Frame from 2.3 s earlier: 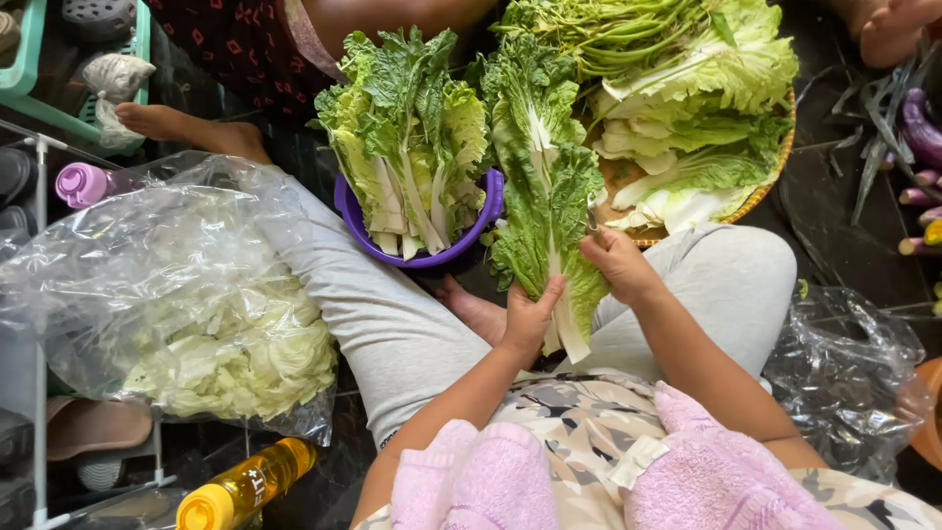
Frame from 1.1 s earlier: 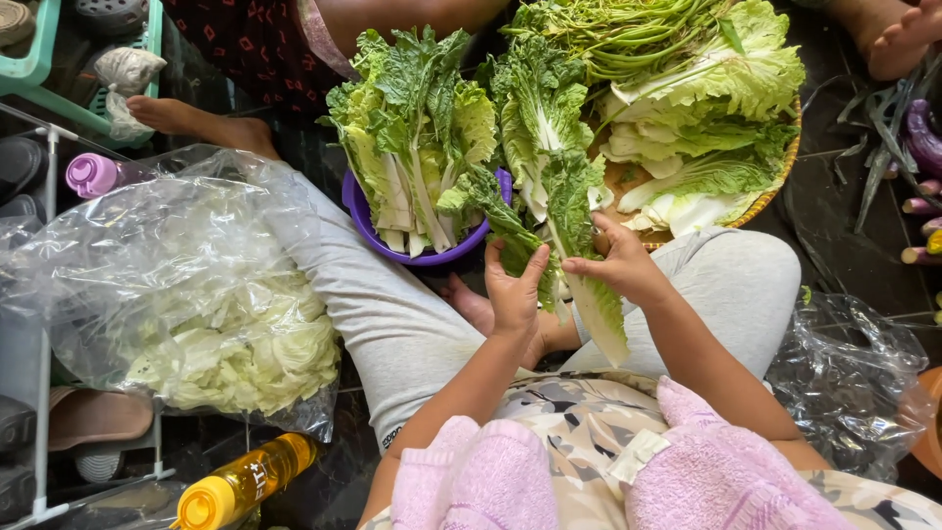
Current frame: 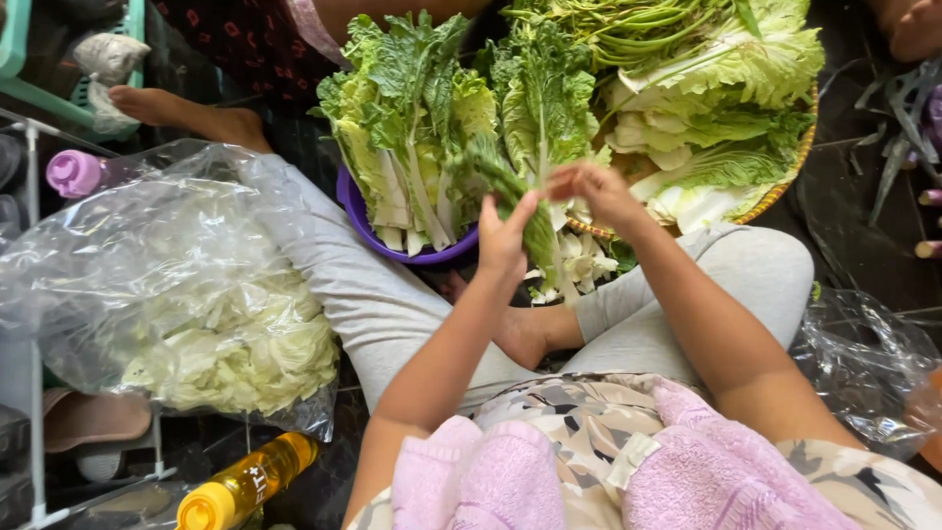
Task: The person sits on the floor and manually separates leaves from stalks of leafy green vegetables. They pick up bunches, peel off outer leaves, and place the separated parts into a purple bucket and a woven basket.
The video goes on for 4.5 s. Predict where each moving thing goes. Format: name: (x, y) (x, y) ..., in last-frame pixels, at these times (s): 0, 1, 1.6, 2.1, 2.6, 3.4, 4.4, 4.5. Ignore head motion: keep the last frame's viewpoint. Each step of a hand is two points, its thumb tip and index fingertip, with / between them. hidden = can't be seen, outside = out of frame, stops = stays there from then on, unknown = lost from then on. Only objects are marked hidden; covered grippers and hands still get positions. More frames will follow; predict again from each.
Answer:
dark green cabbage leaf: (527, 213) (549, 133) stops
long pale cabbage leaf: (714, 177) (714, 177) (726, 169) (727, 172) (769, 155) (489, 273) stops
left hand: (521, 205)/(499, 195) (550, 178)/(536, 171) (491, 253)/(495, 243) (476, 264)/(480, 254) (485, 269)/(490, 263) (552, 258)/(518, 246) (557, 270)/(521, 253) (553, 268)/(521, 254)
right hand: (575, 171)/(553, 172) (568, 180)/(562, 159) (666, 208)/(651, 200) (681, 228)/(679, 215) (805, 121)/(788, 114) (572, 265)/(589, 248) (572, 282)/(568, 248) (572, 282)/(567, 249)

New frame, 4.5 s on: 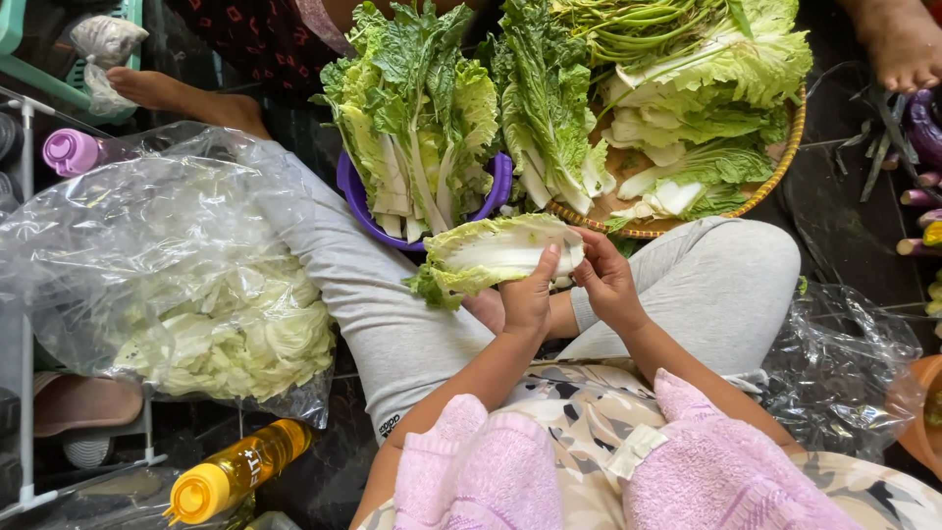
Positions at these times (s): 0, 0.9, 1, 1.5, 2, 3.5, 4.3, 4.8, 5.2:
long pale cabbage leaf: (495, 253) (509, 264) (510, 262) (494, 244) (490, 195) (488, 208) (524, 229) (559, 246) (568, 263)
left hand: (556, 247)/(525, 234) (565, 265)/(546, 259) (565, 267)/(544, 260) (571, 280)/(539, 254) (536, 230)/(500, 206) (511, 212)/(478, 194) (513, 228)/(508, 210) (539, 253)/(553, 252) (524, 223)/(536, 231)
right hand: (576, 259)/(571, 227) (580, 256)/(569, 240) (583, 254)/(574, 238) (561, 268)/(563, 255) (550, 251)/(572, 230) (548, 290)/(537, 277) (559, 286)/(560, 252) (568, 280)/(570, 246) (567, 275)/(569, 243)

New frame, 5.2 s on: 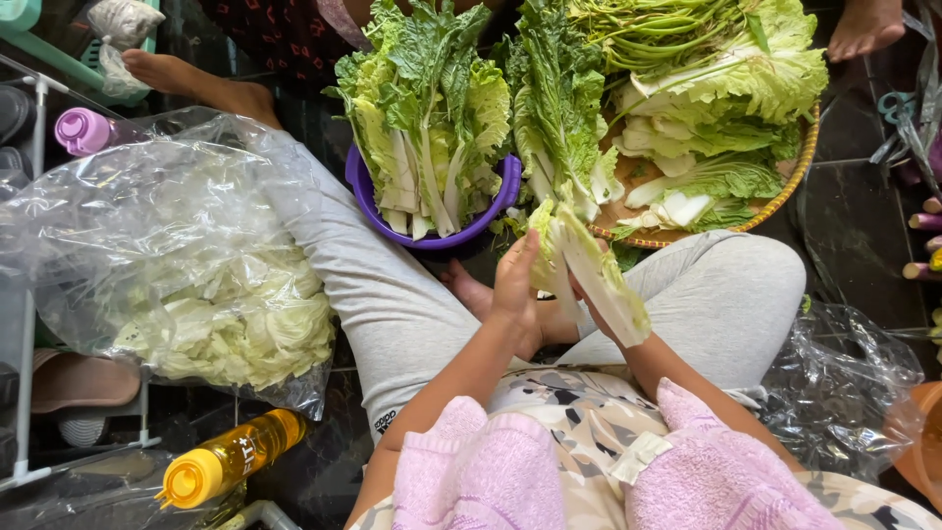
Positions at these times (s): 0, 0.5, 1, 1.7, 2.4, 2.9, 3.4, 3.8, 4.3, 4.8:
long pale cabbage leaf: (578, 268) (568, 258) (584, 236) (584, 251) (585, 252) (586, 264) (579, 261) (580, 255) (568, 247) (577, 255)
left hand: (535, 225)/(546, 235) (545, 228)/(537, 218) (568, 220)/(549, 203) (575, 230)/(568, 224) (591, 247)/(578, 236) (568, 229)/(560, 229) (582, 240)/(577, 245) (595, 250)/(586, 249) (589, 257)/(580, 254) (589, 267)/(589, 264)
right hand: (574, 281)/(577, 248) (576, 271)/(576, 248) (599, 250)/(585, 247) (582, 273)/(588, 243) (591, 263)/(594, 239) (591, 277)/(592, 244) (595, 273)/(600, 240) (593, 273)/(598, 234) (609, 259)/(588, 234) (617, 234)/(618, 204)

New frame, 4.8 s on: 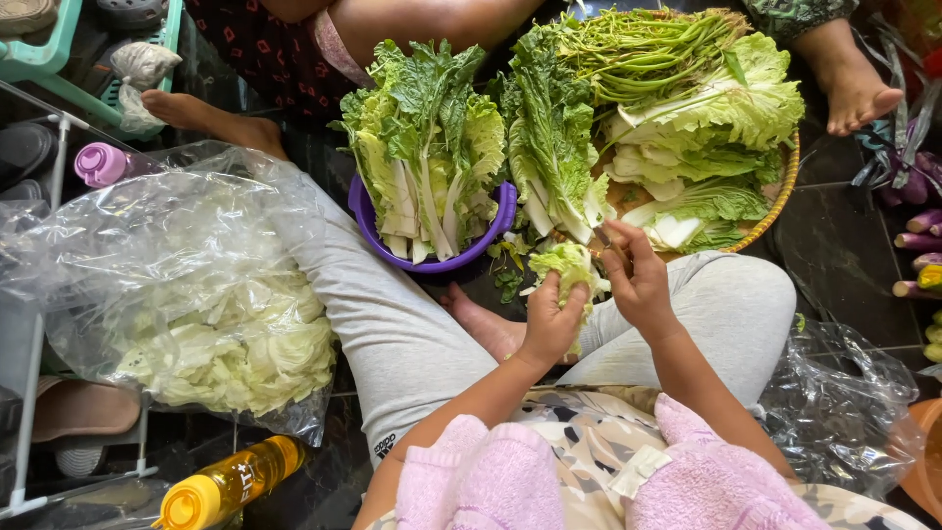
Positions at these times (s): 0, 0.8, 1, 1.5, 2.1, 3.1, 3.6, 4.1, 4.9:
small knife: (601, 238) hidden hidden hidden hidden hidden (792, 160) (585, 254) (566, 273)
long pale cabbage leaf: (567, 272) (553, 114) (569, 129) stops
green cabbage leaf with white stalk: (695, 206) (695, 206) (695, 206) (695, 206) (699, 201) (697, 179) (664, 198) (541, 265) (532, 326)
left hand: (581, 285)/(581, 283) (570, 146)/(531, 135) (565, 200)/(559, 166) (562, 270)/(566, 245) (537, 284)/(537, 267) (534, 281)/(538, 272) (577, 218)/(592, 200) (546, 257)/(550, 251) (553, 280)/(569, 289)
right hand: (606, 253)/(606, 225) (560, 182)/(565, 163) (572, 200)/(567, 172) (654, 260)/(647, 210) (649, 251)/(635, 225) (678, 185)/(673, 184) (743, 178)/(736, 178) (603, 263)/(575, 229) (578, 293)/(560, 265)

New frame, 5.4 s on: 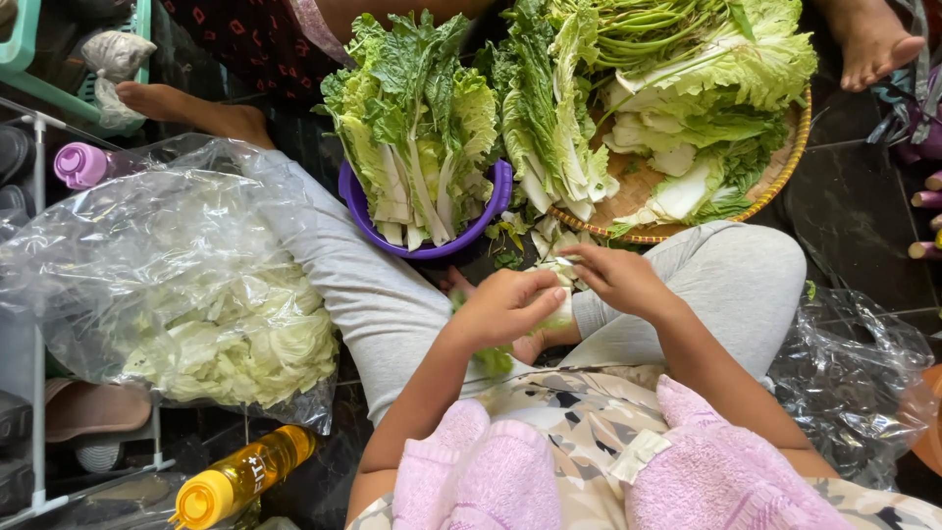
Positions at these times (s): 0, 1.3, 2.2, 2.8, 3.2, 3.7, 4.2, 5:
small knife: (561, 261) hidden hidden (750, 130) (831, 124) (647, 265) (569, 276) (576, 268)
green cabbage leaf with white stalk: (523, 312) (520, 64) (543, 119) stops
short pale cabbage leaf: (692, 188) (692, 188) (701, 184) (726, 160) (763, 124) (523, 250) (501, 264) (514, 273)
left hand: (564, 294)/(560, 299) (506, 270)/(488, 244) (500, 276)/(490, 238) (506, 277)/(495, 243) (568, 276)/(579, 262) (566, 255)/(543, 243) (547, 246)/(491, 276) (547, 266)/(546, 267)
right hand: (575, 269)/(562, 254) (579, 136)/(581, 121) (634, 229)/(651, 186) (756, 159)/(760, 151) (845, 135)/(825, 79) (634, 280)/(636, 248) (574, 285)/(569, 255) (580, 273)/(572, 233)

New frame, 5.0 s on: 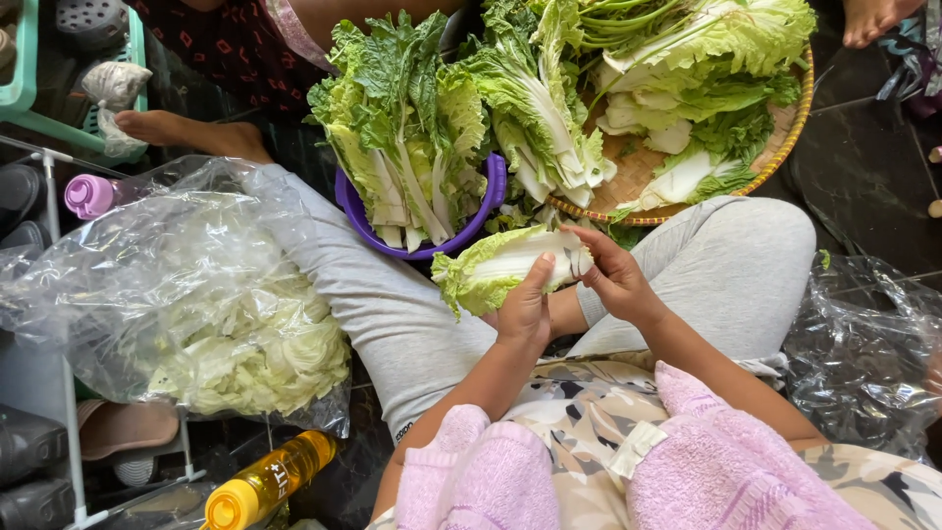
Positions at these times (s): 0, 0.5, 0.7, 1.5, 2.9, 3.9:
small knife: (574, 256) (564, 254) (561, 253) (550, 248) (539, 282) hidden
short pale cabbage leaf: (511, 266) (513, 268) (510, 269) (507, 266) (469, 225) (524, 251)
left hand: (548, 255)/(549, 256) (545, 260)/(537, 265) (545, 266)/(536, 274) (553, 301)/(535, 267) (503, 247)/(474, 232) (536, 258)/(518, 239)
right hand: (579, 261)/(568, 221) (581, 262)/(561, 240) (572, 255)/(555, 242) (522, 274)/(537, 231) (547, 287)/(533, 269) (561, 289)/(557, 267)

